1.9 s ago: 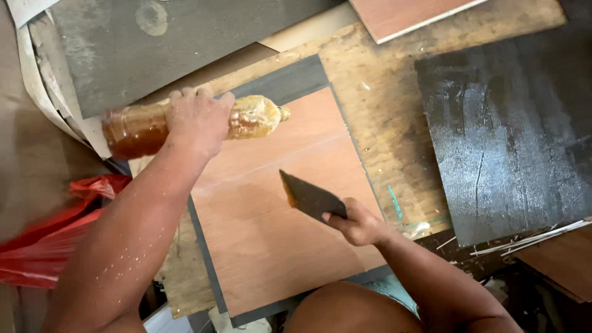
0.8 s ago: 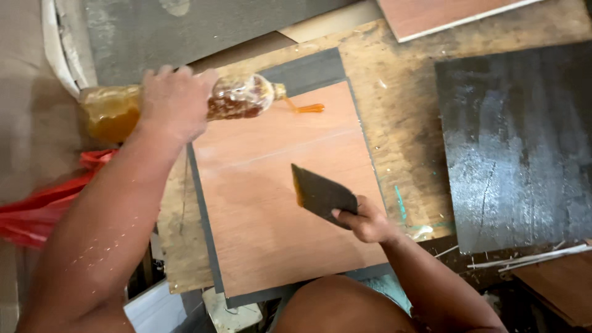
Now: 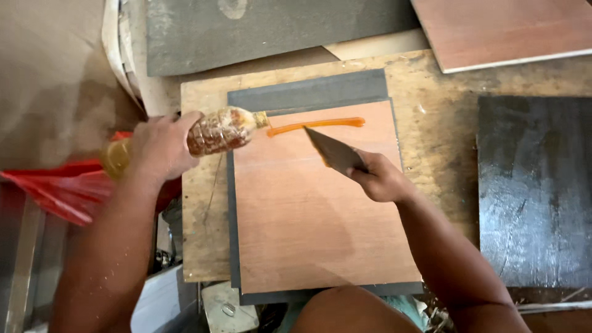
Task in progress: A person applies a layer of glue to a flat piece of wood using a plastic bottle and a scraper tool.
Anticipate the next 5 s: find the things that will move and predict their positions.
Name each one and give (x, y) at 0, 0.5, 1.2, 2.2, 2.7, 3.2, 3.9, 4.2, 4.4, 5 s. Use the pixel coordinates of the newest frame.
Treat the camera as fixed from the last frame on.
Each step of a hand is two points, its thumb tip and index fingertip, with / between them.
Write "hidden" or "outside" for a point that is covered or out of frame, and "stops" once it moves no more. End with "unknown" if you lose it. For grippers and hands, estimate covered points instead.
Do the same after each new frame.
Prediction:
plastic glue bottle: (185, 139) (226, 140) (146, 169) (157, 190) stops
gray scraper: (335, 153) (324, 145) (353, 116) (367, 123) (380, 140) (365, 118) (358, 118) (378, 151) (389, 182) (342, 128)
left hand: (198, 158)/(201, 120) (229, 161)/(228, 117) (179, 172)/(125, 173) (243, 198)/(203, 190) (277, 209)/(245, 199) stops
right hand: (346, 170)/(344, 172) (342, 162)/(320, 141) (387, 128)/(353, 111) (373, 136)/(361, 118) (398, 150)/(374, 145) (375, 133)/(358, 116) (375, 132)/(350, 114) (402, 164)/(367, 152) (422, 189)/(389, 183) (353, 149)/(333, 124)

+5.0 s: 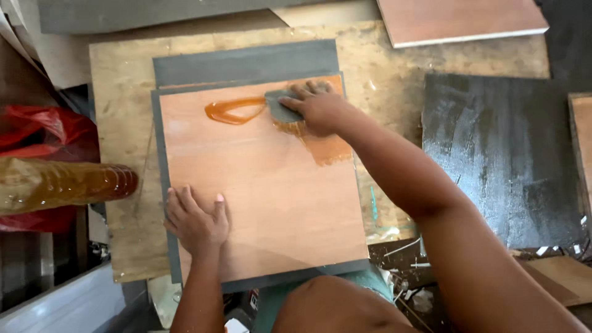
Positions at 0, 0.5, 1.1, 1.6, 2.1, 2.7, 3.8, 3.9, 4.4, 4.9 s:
gray scraper: (291, 104) (343, 187) (312, 181) (336, 216) (338, 233) (325, 227) (279, 140) (276, 120) (272, 108) (274, 96)
left hand: (219, 200)/(185, 187) (218, 199)/(185, 188) (222, 201)/(188, 190) (224, 199)/(186, 189) (223, 202)/(185, 190) (224, 200)/(187, 189) (199, 244)/(179, 223) (182, 247)/(165, 229) (174, 232)/(163, 215) (177, 232)/(163, 213)
right hand: (304, 128)/(281, 99) (362, 201)/(332, 190) (336, 194)/(309, 176) (353, 232)/(322, 220) (365, 252)/(331, 225) (344, 249)/(314, 228) (298, 159)/(269, 135) (289, 140)/(263, 114) (281, 129)/(258, 104) (286, 116)/(266, 90)

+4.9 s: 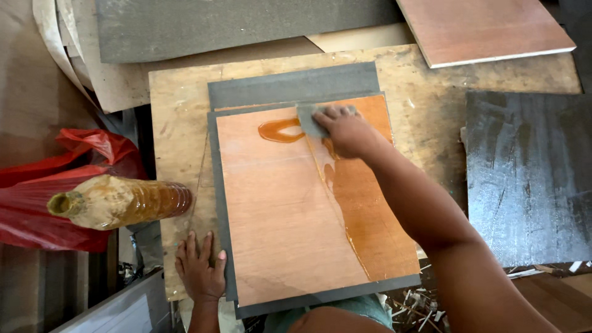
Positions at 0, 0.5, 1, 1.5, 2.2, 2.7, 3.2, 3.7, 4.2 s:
gray scraper: (322, 119) (327, 162) (351, 266) (344, 289) (283, 128) (283, 123) (289, 130) (315, 246) (312, 319)
right hand: (334, 138)/(313, 114) (343, 178)/(317, 160) (370, 290)/(341, 261) (374, 317)/(345, 279) (293, 145)/(275, 123) (299, 139)/(279, 116) (299, 148)/(278, 124) (333, 272)/(304, 238) outside/(313, 317)

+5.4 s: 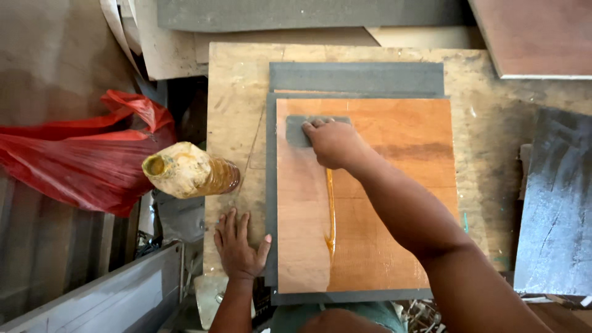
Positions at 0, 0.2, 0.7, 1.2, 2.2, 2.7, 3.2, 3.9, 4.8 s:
gray scraper: (313, 130) (321, 117) (324, 141) (332, 268) (310, 120) (300, 110) (299, 109) (288, 142) (291, 115)
right hand: (323, 143)/(304, 124) (330, 134)/(315, 113) (338, 160)/(317, 136) (347, 298)/(325, 260) (323, 141)/(309, 115) (308, 127)/(302, 110) (308, 130)/(300, 113) (309, 158)/(293, 145) (308, 136)/(299, 114)

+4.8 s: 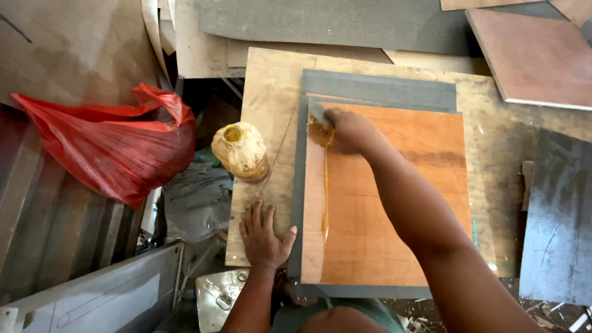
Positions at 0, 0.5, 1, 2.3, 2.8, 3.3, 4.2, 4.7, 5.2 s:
gray scraper: (321, 116) (315, 167) (359, 141) (319, 194) (333, 216) (348, 273) (337, 189) (308, 293) outside
left hand: (295, 230)/(273, 207) (297, 229)/(272, 206) (295, 228)/(273, 206) (297, 227)/(274, 205) (298, 230)/(276, 208) (297, 229)/(275, 207) (288, 224)/(277, 209) (257, 227)/(257, 205) (241, 272)/(250, 271)
right hand: (336, 136)/(328, 117) (339, 184)/(319, 169) (359, 167)/(353, 134) (319, 219)/(312, 197) (358, 242)/(355, 234) (345, 305)/(335, 263) (336, 215)/(328, 184) (321, 318)/(294, 284) outside

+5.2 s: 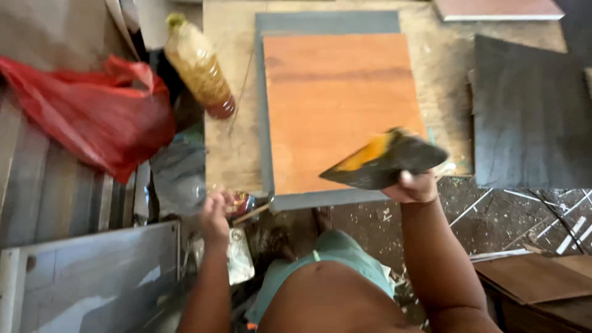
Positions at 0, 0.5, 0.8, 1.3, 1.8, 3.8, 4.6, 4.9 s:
gray scraper: (386, 162) (472, 98) (443, 102) (432, 105) (429, 108) (445, 147) (393, 52) (398, 57)
left hand: (220, 195)/(229, 195) (256, 165)/(250, 162) (267, 102)/(257, 107) (273, 83)/(257, 103) (286, 70)/(264, 94) (278, 115)/(266, 113) (235, 134)/(202, 134) (237, 134)/(203, 135)
right hand: (398, 183)/(394, 159) (491, 104)/(476, 97) (460, 107)/(443, 103) (446, 109)/(431, 106) (442, 115)/(432, 108) (444, 172)/(443, 168) (399, 65)/(385, 52) (407, 71)/(390, 53)

